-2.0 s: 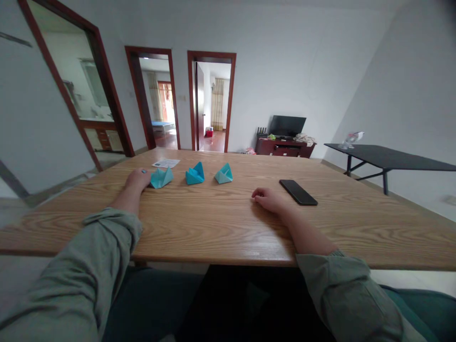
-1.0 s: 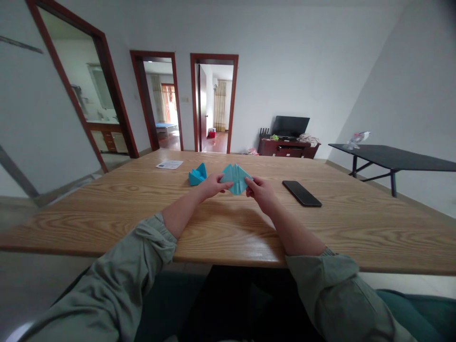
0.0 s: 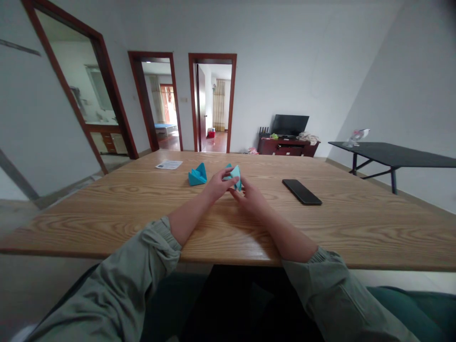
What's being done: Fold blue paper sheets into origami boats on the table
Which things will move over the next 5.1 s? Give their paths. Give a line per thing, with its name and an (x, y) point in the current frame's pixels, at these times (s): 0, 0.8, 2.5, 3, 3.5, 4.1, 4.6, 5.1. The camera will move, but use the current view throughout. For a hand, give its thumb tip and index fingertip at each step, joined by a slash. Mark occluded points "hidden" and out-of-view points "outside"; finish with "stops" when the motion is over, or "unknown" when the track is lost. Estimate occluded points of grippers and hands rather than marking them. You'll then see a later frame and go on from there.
light blue origami paper: (235, 178) (247, 177) (235, 189) (233, 182) (240, 184) (238, 179) (244, 177) (239, 176)
left hand: (239, 177)/(236, 169) (243, 183)/(246, 173) unknown
right hand: (231, 191)/(232, 175) (243, 181)/(250, 168) (233, 191)/(233, 185) (229, 190)/(232, 176) (231, 187)/(235, 176) (239, 183)/(242, 186) (246, 177)/(249, 178) (243, 179)/(245, 179)

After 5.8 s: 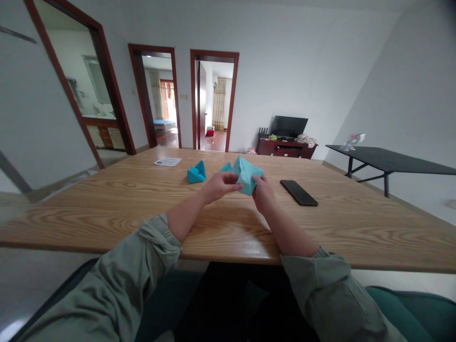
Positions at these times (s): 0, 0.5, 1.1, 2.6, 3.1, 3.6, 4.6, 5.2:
light blue origami paper: (247, 176) (236, 170) (233, 175) (239, 178) (240, 186) (231, 197) (239, 175) (245, 173)
left hand: (243, 188)/(243, 183) (238, 182)/(237, 176) (227, 171)/(227, 162) (233, 172)/(228, 156) (239, 180)/(238, 171) (238, 180)/(232, 170) (242, 180)/(240, 177) (238, 180)/(242, 170)
right hand: (252, 176)/(251, 173) (238, 180)/(237, 176) (240, 180)/(245, 169) (248, 173)/(245, 168) (234, 184)/(232, 178) (241, 180)/(232, 178) (232, 187)/(229, 184) unknown

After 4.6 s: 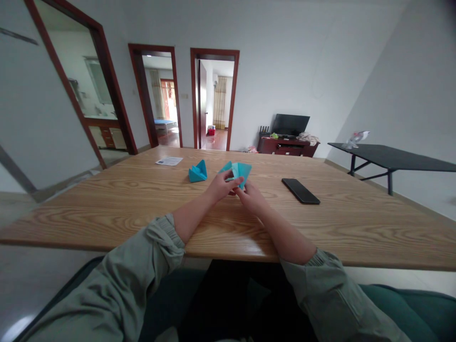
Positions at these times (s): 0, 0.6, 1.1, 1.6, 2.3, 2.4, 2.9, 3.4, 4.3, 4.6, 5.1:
light blue origami paper: (240, 174) (247, 172) (239, 168) (235, 171) (238, 181) (240, 184) (244, 191) (241, 182) (247, 170) (242, 171) (245, 203)
left hand: (244, 178)/(242, 175) (239, 179)/(243, 169) (237, 177)/(236, 172) (224, 169)/(226, 160) (241, 175)/(242, 171) (241, 176)/(243, 172) (245, 186)/(244, 176) (244, 183)/(239, 176) (226, 163)/(221, 165) (208, 154)/(206, 154) (214, 189)/(212, 180)

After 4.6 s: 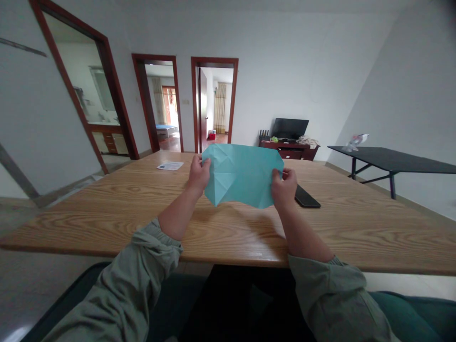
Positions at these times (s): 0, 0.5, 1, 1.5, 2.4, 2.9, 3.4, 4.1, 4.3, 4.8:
light blue origami paper: (242, 176) (245, 207) (242, 208) (239, 208) stops
light blue origami paper: (225, 176) (225, 176) (225, 176) (225, 176) (224, 175) (233, 183) (240, 182) stops
left hand: (209, 159)/(207, 159) (214, 194)/(213, 185) (214, 206)/(212, 188) (236, 209)/(233, 197) (225, 182)/(225, 179) (227, 178)/(227, 170) (241, 187)/(239, 178) (241, 193)/(239, 179) (236, 189)/(238, 176) (231, 184)/(239, 175)
right hand: (277, 170)/(279, 171) (269, 197)/(272, 197) (266, 197)/(269, 193) (260, 199)/(256, 195) (257, 197)/(259, 190) (242, 176)/(244, 167) unknown

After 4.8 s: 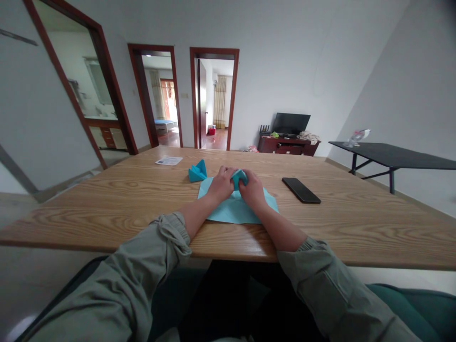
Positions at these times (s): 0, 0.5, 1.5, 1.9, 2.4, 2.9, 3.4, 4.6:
light blue origami paper: (239, 179) (235, 174) (237, 184) (241, 183) (236, 180) (244, 168) (240, 174) (235, 168)
left hand: (231, 180)/(238, 170) (235, 171)/(236, 172) (238, 177)/(241, 177) (240, 185)/(235, 177) (235, 181)/(229, 178) (240, 179)/(246, 174) (238, 176)/(234, 169) (228, 174)/(228, 165)
right hand: (242, 181)/(241, 171) (241, 184)/(235, 177) (241, 179)/(237, 170) (243, 181)/(243, 179) (239, 182)/(245, 183) (241, 175)/(243, 172) (244, 175)/(244, 171) (244, 176)/(246, 182)

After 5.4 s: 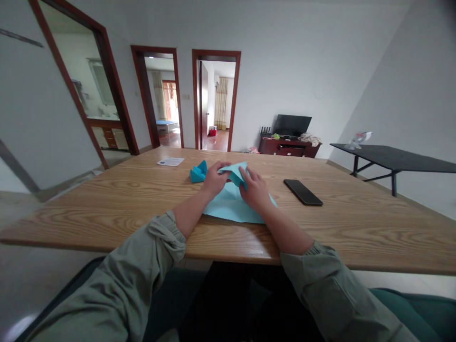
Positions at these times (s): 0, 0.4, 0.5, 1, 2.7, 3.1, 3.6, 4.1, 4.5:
light blue origami paper: (235, 173) (239, 168) (246, 174) (242, 176) (235, 203) stops
darker blue origami boat: (199, 173) (199, 173) (199, 173) (199, 173) (199, 173) (199, 173) (199, 172) (202, 173) (234, 181)
left hand: (231, 170)/(230, 164) (243, 180)/(241, 166) (243, 181)/(241, 168) (248, 188)/(245, 182) (231, 192)/(232, 188) (220, 197)/(213, 187) (196, 170)/(187, 163) (191, 165)/(190, 161) (230, 170)/(229, 168)
right hand: (244, 185)/(241, 167) (240, 182)/(240, 167) (242, 182)/(241, 171) (237, 187)/(246, 181) (240, 187)/(238, 188) (239, 196)/(245, 188) (243, 195)/(248, 188) (245, 190)/(245, 184) (238, 186)/(237, 182)

